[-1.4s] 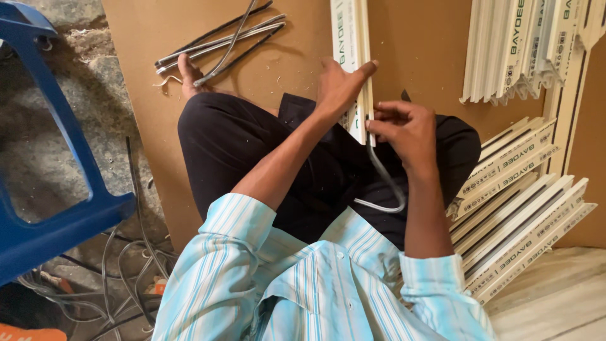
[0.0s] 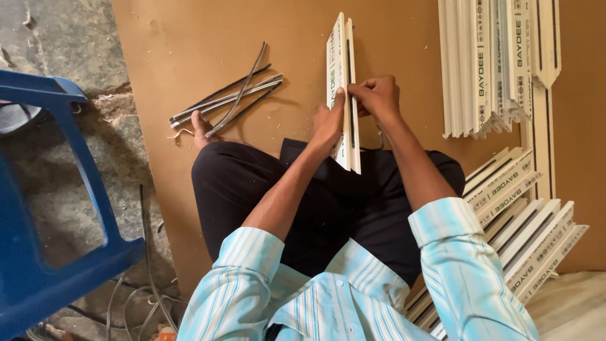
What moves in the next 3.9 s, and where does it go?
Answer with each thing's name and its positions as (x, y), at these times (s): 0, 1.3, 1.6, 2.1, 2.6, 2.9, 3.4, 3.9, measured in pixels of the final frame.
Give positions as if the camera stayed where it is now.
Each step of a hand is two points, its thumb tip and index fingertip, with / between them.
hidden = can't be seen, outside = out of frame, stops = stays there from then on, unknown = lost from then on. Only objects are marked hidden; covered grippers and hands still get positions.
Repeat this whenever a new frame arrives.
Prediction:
white BAYDEE plastic profile: (343, 90) (336, 85) (332, 85) (332, 84) (331, 89) (331, 91) (337, 91) (337, 92)
grey sealing strip: (382, 138) (365, 138) (356, 130) (363, 109) (361, 200) (352, 196) (357, 219) (357, 221)
left hand: (342, 88)/(339, 114) (347, 100)/(352, 109) (342, 100)/(351, 111) (339, 99)/(350, 105) (338, 91)/(347, 97) (337, 92)/(349, 95) (337, 87)/(354, 90) (339, 89)/(354, 93)
right hand: (350, 86)/(355, 95) (352, 113)/(352, 110) (352, 116)/(352, 110) (362, 101)/(363, 102) (385, 197)/(378, 188) (349, 210)/(342, 202) (349, 178)/(352, 170) (351, 178)/(363, 166)

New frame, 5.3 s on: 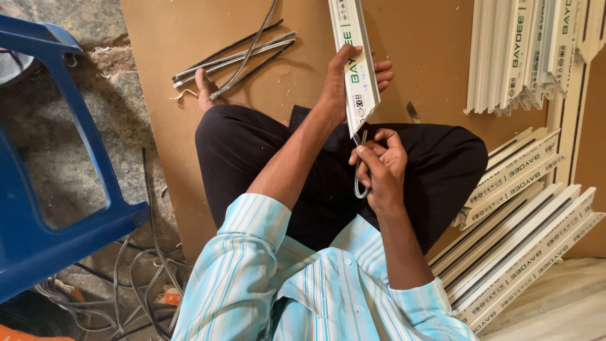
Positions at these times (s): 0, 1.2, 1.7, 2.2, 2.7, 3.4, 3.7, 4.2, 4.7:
white BAYDEE plastic profile: (352, 52) (362, 48) (362, 45) (364, 45) (373, 77) (409, 83) (397, 93) (393, 106) (389, 112)
grey sealing strip: (361, 194) (364, 189) (363, 188) (364, 188) (379, 164) (393, 163) (386, 123) (382, 122) (376, 125)
left hand: (355, 47)/(372, 54) (375, 57)/(378, 65) (378, 91)/(374, 91) (374, 121)/(376, 106) (358, 63)/(355, 67) (400, 128)/(403, 99) (385, 83)/(390, 82) (382, 77)/(384, 82) (376, 80)/(378, 88)
right hand: (362, 147)/(373, 137) (392, 120)/(385, 102) (393, 89)/(373, 84) (384, 86)/(374, 87) (400, 127)/(390, 119) (420, 148)/(412, 141) (414, 158)/(405, 154) (418, 167)/(404, 161) (412, 177)/(399, 170)

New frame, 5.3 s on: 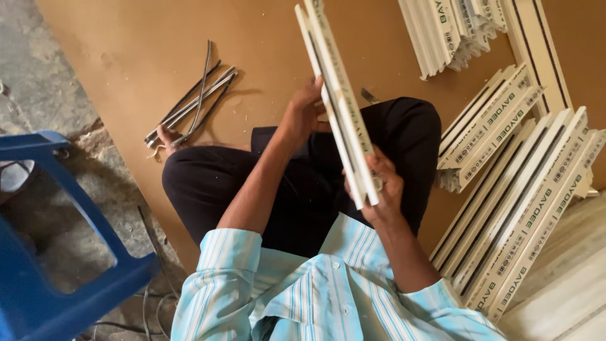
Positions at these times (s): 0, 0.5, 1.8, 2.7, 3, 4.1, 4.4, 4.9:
white BAYDEE plastic profile: (337, 102) (295, 97) (499, 126) (486, 117) (490, 117) stops
white BAYDEE plastic profile: (483, 11) (483, 11) (483, 11) (483, 11) (483, 11) (483, 11) (483, 11) outside
left hand: (320, 79)/(335, 81) (310, 113)/(319, 81) (245, 71)/(240, 61) (250, 69)/(248, 59) (250, 68)/(247, 59) (249, 68)/(247, 57) (241, 64)/(237, 53) (254, 48)/(248, 40)
right hand: (372, 158)/(355, 152) (306, 198)/(334, 153) (454, 163)/(489, 163) (439, 151)/(470, 155) (445, 156)/(457, 174) (509, 122)/(547, 115) (492, 22)/outside (461, 3)/outside

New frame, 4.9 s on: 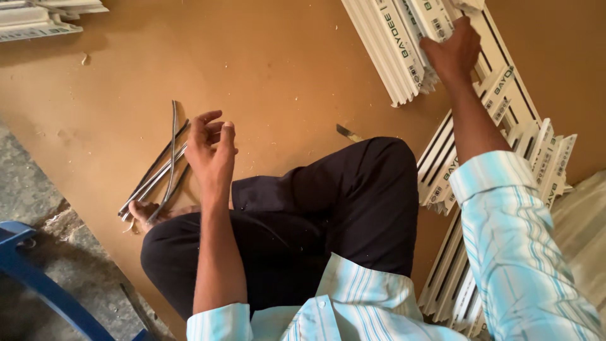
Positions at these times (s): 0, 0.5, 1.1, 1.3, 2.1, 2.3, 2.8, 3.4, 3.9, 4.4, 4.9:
white BAYDEE plastic profile: (434, 17) (355, 59) (260, 110) (258, 108) (255, 101) (253, 105) (239, 113) (239, 145) (230, 141) (233, 127) (224, 126)
grey sealing strip: (173, 161) (173, 161) (173, 161) (173, 161) (161, 153) (157, 153) (161, 171) (296, 158) (292, 168) (287, 157) (334, 153)
dark grey sealing strip: (180, 182) (180, 182) (180, 182) (180, 182) (186, 161) (187, 165) (193, 204) (317, 206) (324, 220) (317, 205) (310, 192)
left hand: (226, 123)/(218, 113) (276, 128)/(267, 117) (290, 123)/(299, 130) (288, 120)/(266, 124) (284, 126)/(279, 127) (280, 126)/(274, 120) (266, 134)/(267, 122) (255, 161)/(268, 152) (258, 151)/(270, 149) (264, 141)/(270, 144) (251, 134)/(264, 139)
right hand: (422, 42)/(449, 26) (374, 113)/(403, 99) (300, 177)/(310, 140) (296, 176)/(300, 146) (180, 192)/(168, 189) (172, 197)/(171, 193) (170, 176)/(168, 175) (289, 155)/(286, 153) (283, 160)/(277, 153) (273, 150)/(273, 149) (326, 128)/(313, 144)

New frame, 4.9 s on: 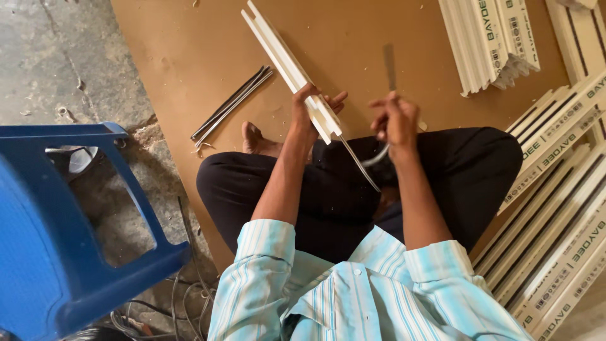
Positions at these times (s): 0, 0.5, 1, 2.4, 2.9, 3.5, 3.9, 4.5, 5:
white BAYDEE plastic profile: (292, 73) (289, 82) (290, 80) (302, 79) stops
grey sealing strip: (391, 114) (346, 151) (334, 166) (372, 185) (372, 188) stops
dark grey sealing strip: (355, 159) (345, 165) (341, 171) stops
right hand: (388, 89)/(371, 104) (326, 109)/(331, 130) (345, 111)/(349, 100) (346, 149)/(350, 148) (346, 143)/(352, 144) (347, 143)/(352, 146) (349, 140)/(354, 144) (348, 145)/(351, 148) (348, 143)/(350, 148)

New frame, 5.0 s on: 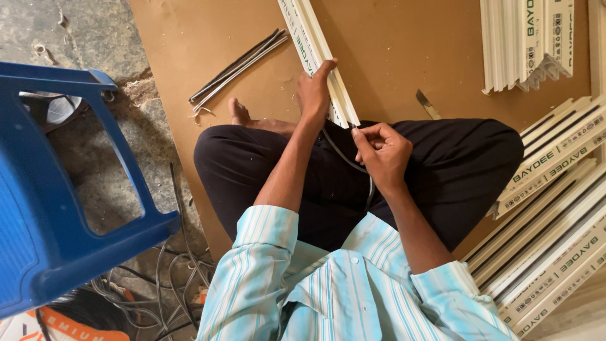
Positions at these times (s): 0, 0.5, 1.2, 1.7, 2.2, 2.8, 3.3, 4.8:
white BAYDEE plastic profile: (317, 55) (316, 51) (327, 54) (331, 44) (336, 45) (337, 42) (333, 39) (323, 32)
grey sealing strip: (371, 182) (373, 179) (364, 152) (345, 110) (346, 71) (344, 38) hidden hidden
dark grey sealing strip: (342, 156) (342, 156) (342, 156) (342, 156) (342, 156) (342, 156) (342, 156) (372, 190)
left hand: (331, 62)/(329, 71) (332, 60)/(330, 70) (340, 66)/(335, 75) (325, 46)/(339, 70) (334, 47)/(342, 77) (340, 51)/(345, 68) (337, 59)/(351, 66) (330, 58)/(338, 55)
right hand: (356, 130)/(358, 135) (354, 120)/(371, 117) (347, 93)/(350, 84) (344, 81)/(349, 67) (340, 58)/(348, 57) (340, 29)/(347, 36) (342, 33)/(345, 52) (347, 150)/(346, 145)

